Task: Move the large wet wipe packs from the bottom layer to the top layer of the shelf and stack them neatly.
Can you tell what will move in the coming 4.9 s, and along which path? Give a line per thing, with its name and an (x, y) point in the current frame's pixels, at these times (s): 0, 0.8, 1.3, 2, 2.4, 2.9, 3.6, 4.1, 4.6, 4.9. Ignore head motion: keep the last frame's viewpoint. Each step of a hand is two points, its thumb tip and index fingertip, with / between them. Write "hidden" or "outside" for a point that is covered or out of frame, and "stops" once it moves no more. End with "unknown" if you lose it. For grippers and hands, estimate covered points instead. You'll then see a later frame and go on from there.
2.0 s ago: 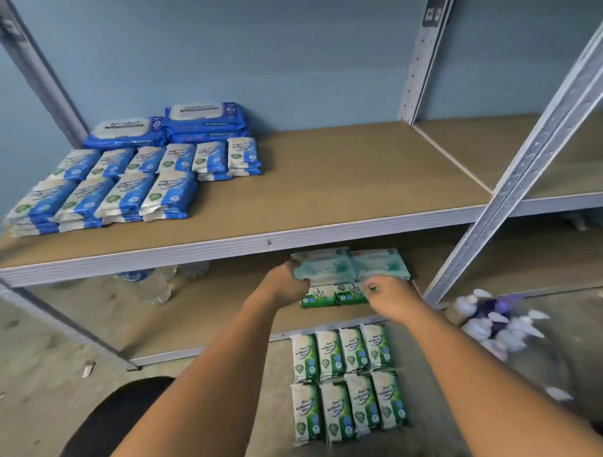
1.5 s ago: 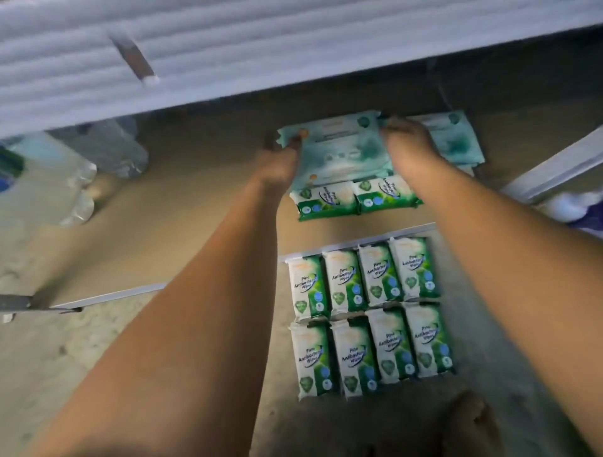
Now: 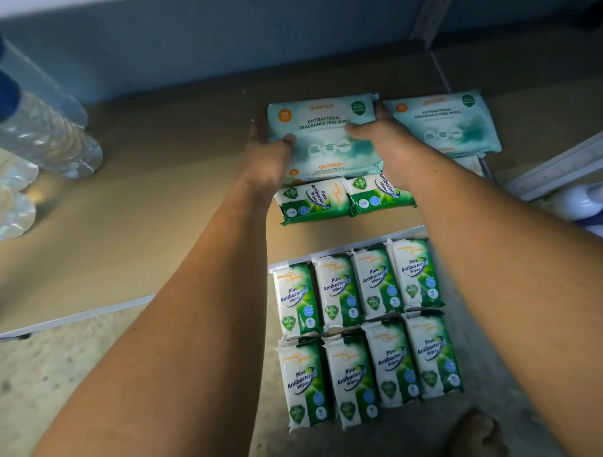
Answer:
stack of three large teal wipe packs: (323, 138) (360, 259) hidden hidden hidden hidden hidden hidden hidden hidden
left hand: (290, 139)/(277, 111) (303, 262)/(263, 209) unknown
right hand: (341, 130)/(353, 110) (393, 255)/(431, 171) unknown

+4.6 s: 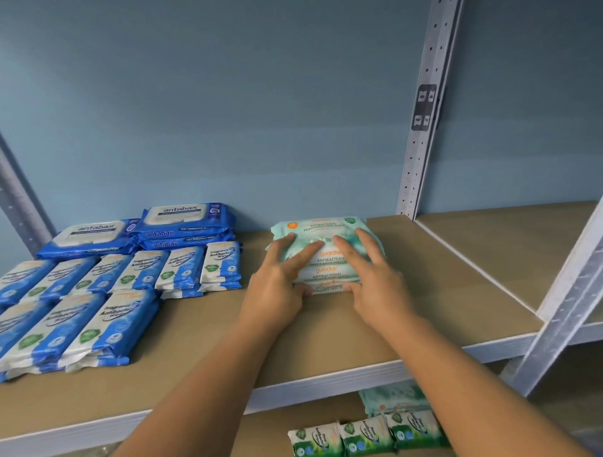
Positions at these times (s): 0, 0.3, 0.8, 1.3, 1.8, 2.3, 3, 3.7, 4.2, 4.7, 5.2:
stack of three large teal wipe packs: (323, 251) (317, 223) (313, 214) stops
stack of two large teal wipe packs: (393, 398) (393, 398) (393, 398) (393, 398) (393, 398) (393, 398) (393, 398) (395, 387) (393, 384) (392, 371) outside
left hand: (307, 287)/(318, 238) (302, 252)/(310, 210) (300, 234)/(306, 201) (300, 223)/(298, 200) (301, 235)/(291, 204) (337, 404)/(347, 346) outside/(346, 450) (376, 388)/(363, 376) (380, 383)/(363, 380) (378, 376)/(359, 356) outside/(368, 423)
right hand: (350, 284)/(340, 236) (335, 250)/(326, 210) (331, 240)/(324, 201) (330, 238)/(333, 197) (348, 248)/(350, 208) (457, 395)/(442, 366) outside (425, 378)/(432, 356) (407, 381)/(408, 372) (402, 369)/(403, 358) outside/(450, 420)

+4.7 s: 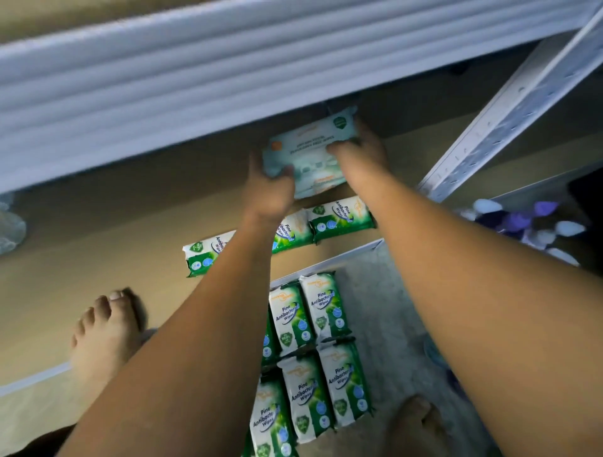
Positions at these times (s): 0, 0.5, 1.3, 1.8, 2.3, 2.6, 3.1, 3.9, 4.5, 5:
stack of two large teal wipe packs: (311, 155) (307, 289) hidden hidden hidden hidden outside outside outside outside
left hand: (292, 164)/(266, 142) (259, 300)/(219, 229) unknown
right hand: (327, 150)/(330, 134) (367, 306)/(380, 197) unknown

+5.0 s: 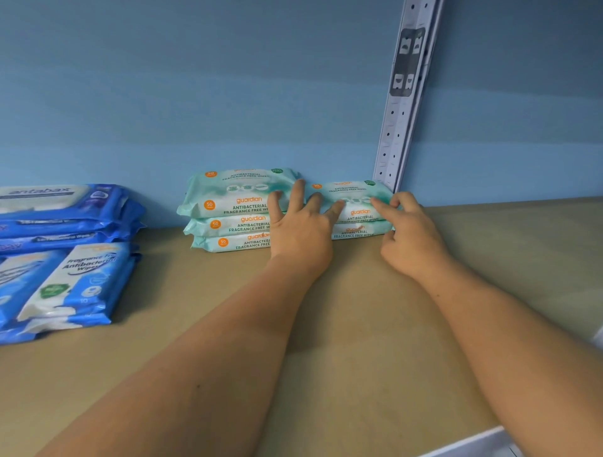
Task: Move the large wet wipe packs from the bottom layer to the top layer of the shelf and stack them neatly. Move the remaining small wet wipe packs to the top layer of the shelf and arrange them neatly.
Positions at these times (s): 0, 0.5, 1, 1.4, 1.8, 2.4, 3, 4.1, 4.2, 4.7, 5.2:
stack of small green wipe packs: hidden hidden outside outside outside outside outside hidden hidden hidden (78, 447)
stack of small green wipe packs: hidden hidden outside outside outside outside outside outside hidden hidden (203, 420)
left hand: (325, 225)/(340, 191) (310, 280)/(324, 242) outside outside outside outside outside outside unknown
right hand: (392, 230)/(374, 199) (408, 295)/(392, 268) outside outside outside outside outside outside outside outside (220, 374)/(247, 321)

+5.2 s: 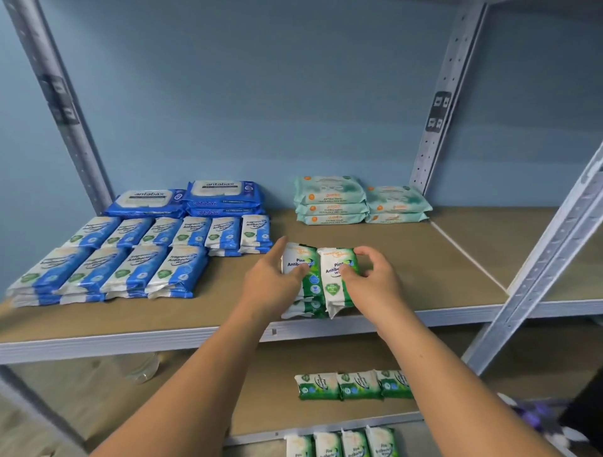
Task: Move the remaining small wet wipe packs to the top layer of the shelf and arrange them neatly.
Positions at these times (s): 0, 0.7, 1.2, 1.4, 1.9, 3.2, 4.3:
stack of small green wipe packs: (301, 277) (304, 285) (303, 286) (306, 277) (306, 243) (305, 232) (303, 231)
stack of small green wipe packs: (338, 277) (339, 282) (342, 285) (340, 278) (331, 242) (331, 232) (332, 231)
left hand: (307, 262)/(285, 232) (315, 288)/(309, 270) (304, 310)/(310, 274) (303, 296)/(313, 268) (301, 262)/(310, 238) (304, 244)/(301, 223) (299, 248)/(296, 230)
right hand: (343, 263)/(351, 248) (341, 283)/(333, 275) (350, 310)/(349, 296) (347, 302)/(343, 286) (338, 262)/(335, 251) (340, 243)/(336, 225) (354, 255)/(357, 235)

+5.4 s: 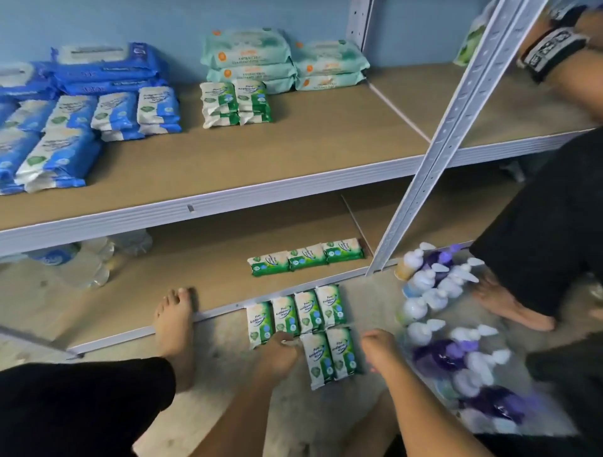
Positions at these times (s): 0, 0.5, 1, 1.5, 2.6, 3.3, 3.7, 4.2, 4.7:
stack of small green wipe packs: (318, 359) (319, 354) (321, 357) (301, 344) (209, 139) (194, 146) (201, 144) (260, 133) (304, 113)
stack of small green wipe packs: (342, 352) (341, 348) (342, 349) (340, 334) (254, 142) (247, 138) (251, 138) (318, 128) (336, 109)
left hand: (295, 347)/(294, 340) (317, 352)/(316, 351) (324, 355)/(311, 349) (307, 341)/(294, 335) (215, 124)/(186, 119) (210, 156)/(204, 136) (212, 176)/(210, 137) (269, 161)/(266, 128) (310, 135)/(307, 105)
right hand: (364, 344)/(358, 347) (342, 349)/(345, 348) (337, 353)/(343, 355) (338, 330)/(342, 336) (260, 125)/(275, 107) (246, 142)/(248, 129) (241, 168)/(247, 142) (307, 154)/(313, 133) (329, 138)/(331, 114)

